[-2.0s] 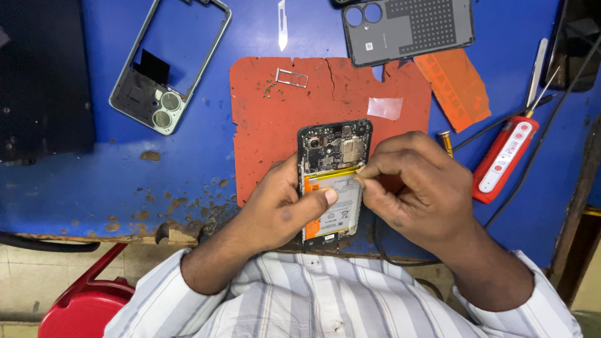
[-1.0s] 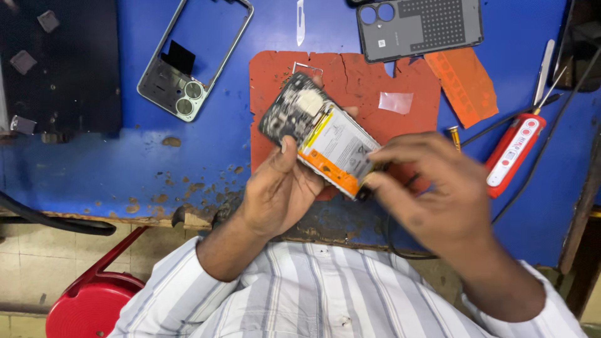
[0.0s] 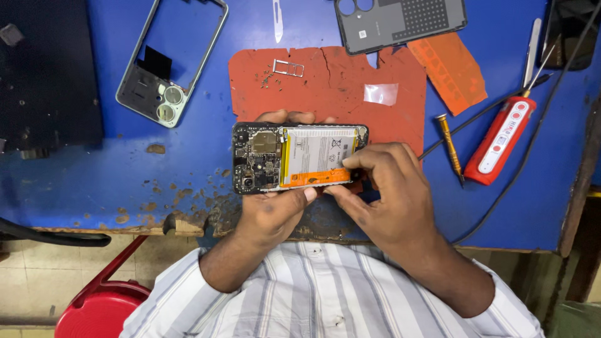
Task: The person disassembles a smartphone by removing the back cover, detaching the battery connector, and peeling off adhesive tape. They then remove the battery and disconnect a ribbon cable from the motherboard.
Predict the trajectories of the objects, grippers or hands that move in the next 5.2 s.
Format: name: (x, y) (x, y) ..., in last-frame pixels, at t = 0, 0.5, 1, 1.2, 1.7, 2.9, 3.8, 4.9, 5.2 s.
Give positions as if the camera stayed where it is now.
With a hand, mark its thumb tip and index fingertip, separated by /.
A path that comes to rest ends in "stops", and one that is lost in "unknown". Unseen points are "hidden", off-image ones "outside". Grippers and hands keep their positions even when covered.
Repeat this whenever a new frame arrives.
opened smartphone chassis: (300, 158) (298, 159) (296, 160) (297, 159) (299, 157) (300, 156) (333, 182) (341, 195) (337, 200)
silver battery with orange pull tab: (319, 157) (317, 157) (315, 157) (316, 157) (315, 157) (317, 159) (344, 196) (351, 211) (344, 212)
left hand: (313, 193)/(284, 121) (314, 193)/(282, 125) (318, 191)/(284, 130) (318, 191)/(284, 130) (316, 188)/(286, 118) (302, 193)/(286, 111) (329, 215)/(343, 145) (334, 220)/(350, 157) (317, 217)/(349, 165)
right hand: (332, 189)/(352, 164) (334, 191)/(348, 171) (343, 175)/(347, 167) (346, 176)/(351, 171) (340, 172)/(348, 161) (324, 194)/(330, 189) (351, 133)/(346, 117) (333, 126)/(355, 119) (346, 122)/(364, 109)

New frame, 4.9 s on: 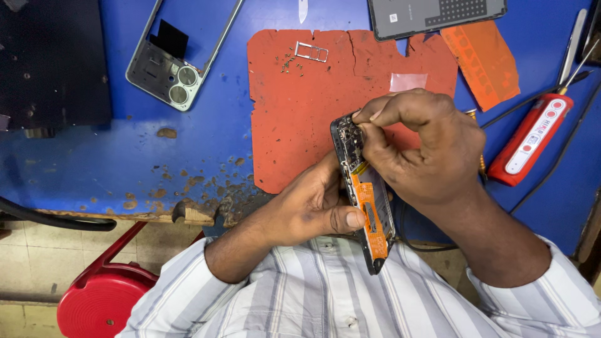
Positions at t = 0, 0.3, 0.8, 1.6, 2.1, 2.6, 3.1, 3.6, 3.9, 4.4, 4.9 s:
opened smartphone chassis: (363, 191) (360, 196) (356, 197) (347, 198) (343, 189) (340, 182) (335, 179) (342, 180) (342, 181) (292, 172) (313, 158)
silver battery with orange pull tab: (374, 208) (368, 209) (358, 210) (343, 215) (337, 207) (332, 201) (330, 198) (335, 199) (334, 201) (291, 195) (317, 184)
tiny black camera module: hidden hidden (356, 121) (367, 124) (374, 122) (373, 120) (378, 124) (398, 100) (379, 106) (375, 103) (375, 103)
left hand: (359, 218)/(372, 150) (343, 214)/(372, 159) (324, 195)/(376, 182) (309, 187)/(380, 179) (309, 172)/(375, 175) (305, 161)/(373, 167) (311, 165)/(368, 171) (309, 168)/(371, 169) (307, 174)/(373, 168) (251, 170)/(321, 143) (272, 151)/(340, 131)
right hand: (361, 116)/(390, 110) (374, 113)/(398, 100) (370, 114)/(388, 97) (386, 121)/(397, 104) (390, 118)/(405, 105) (389, 116)/(407, 105) (384, 126)/(403, 110) (416, 90)/(457, 63) (389, 101)/(407, 79) (475, 78)/(500, 63) (468, 139)/(477, 134)

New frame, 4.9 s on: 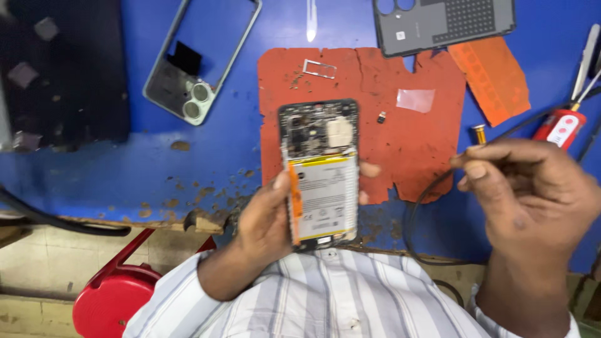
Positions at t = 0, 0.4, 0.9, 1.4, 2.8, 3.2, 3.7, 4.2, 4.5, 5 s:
opened smartphone chassis: (319, 175) (337, 169) (329, 161) (323, 154) (327, 162) (321, 167) (318, 161) (314, 158) stops
silver battery with orange pull tab: (322, 200) (339, 195) (340, 184) (337, 174) (338, 176) (333, 178) (331, 177) (328, 177) (328, 177) (324, 180)
left hand: (279, 169)/(345, 148) (296, 163)/(370, 155) (318, 190)/(365, 148) (289, 171)/(354, 123) (295, 190)/(358, 166) (294, 207)/(347, 140) (283, 194)/(349, 139) (276, 188)/(339, 132) (279, 196)/(342, 133) (257, 190)/(334, 129)
right hand: (473, 157)/(483, 153) (403, 189)/(409, 179) (351, 223)/(342, 206) (350, 201)/(341, 185) (329, 207)/(339, 195) (318, 205)/(337, 199) (323, 207)/(334, 196) (317, 213)/(325, 201) (306, 212)/(321, 214) (327, 221)/(351, 193)

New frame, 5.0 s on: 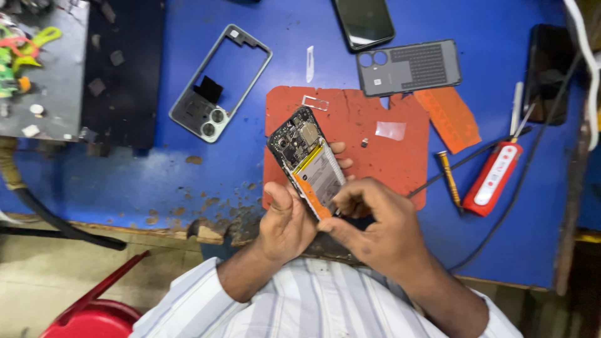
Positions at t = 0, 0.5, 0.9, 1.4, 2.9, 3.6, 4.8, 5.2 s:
opened smartphone chassis: (310, 164) (316, 178) (317, 178) (315, 180) (316, 182) (310, 183) (304, 180) (302, 192)
silver battery with orange pull tab: (320, 182) (324, 188) (324, 187) (325, 187) (319, 193) (329, 203) (361, 186) (355, 200)
left hand: (266, 186)/(328, 144) (295, 182)/(338, 171) (295, 181)/(340, 176) (293, 182)/(336, 178) (294, 178)/(330, 186) (287, 171)/(330, 175) (271, 173)/(318, 163) (315, 201)/(320, 179)
right hand: (321, 221)/(341, 198) (304, 212)/(329, 218) (307, 206)/(331, 217) (307, 209)/(328, 221) (307, 211)/(328, 218) (326, 207)/(346, 217) (371, 194)/(399, 163) (355, 205)/(352, 180)

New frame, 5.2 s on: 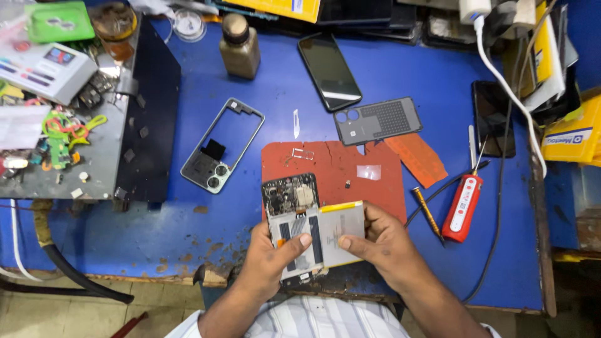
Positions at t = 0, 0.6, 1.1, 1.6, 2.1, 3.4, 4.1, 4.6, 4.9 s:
opened smartphone chassis: (296, 230) (303, 267) (284, 225) (291, 223) (297, 219) (296, 219) (303, 220) (318, 230) (323, 234)
silver battery with orange pull tab: (343, 234) (341, 276) (414, 206) (404, 204) stops
clear adhesive film with black strips: (298, 242) (302, 279) (292, 240) (294, 238) (302, 234) (330, 233) (337, 234) (330, 245) (334, 250)
black ribbon cable with white label: (298, 235) (304, 271) (291, 233) (295, 233) (302, 231) (298, 232) (305, 234) (317, 243) (320, 245)
left hand: (308, 237)/(311, 218) (305, 277)/(319, 256) (295, 240)/(299, 205) (285, 235)/(307, 195) (263, 211)/(313, 201) (264, 202)/(309, 199) (274, 205)/(324, 205) (294, 230)/(327, 215) (300, 235)/(330, 222)
right hand: (343, 239)/(340, 217) (347, 270)/(337, 262) (407, 204)/(422, 166) (411, 198)/(423, 184) (332, 231)/(339, 222) (352, 228)/(357, 228) (357, 220)/(358, 208) (332, 224)/(337, 216) (331, 222)/(337, 216)

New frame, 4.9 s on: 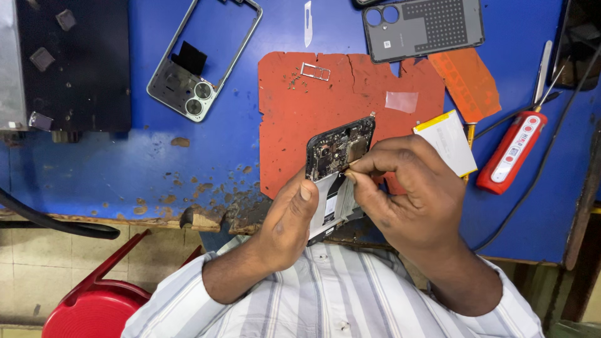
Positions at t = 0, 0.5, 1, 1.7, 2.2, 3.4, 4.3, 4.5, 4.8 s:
clear adhesive film with black strips: (348, 200) (349, 204) (347, 202) (350, 202) (346, 200) (353, 214) stops
left hand: (309, 182)/(345, 164) (300, 174)/(341, 170) (313, 192)/(348, 158) (298, 188)/(339, 172) (316, 202)/(347, 160) (293, 174)/(345, 177) (297, 167)/(342, 171) stops
right hand: (351, 170)/(363, 164) (354, 170)/(361, 164) (353, 175)/(363, 166) (354, 174)/(365, 168) (357, 177)/(368, 169) (355, 183)/(366, 181) (348, 180)/(360, 176) (349, 180)/(360, 177) (347, 177)/(376, 173)

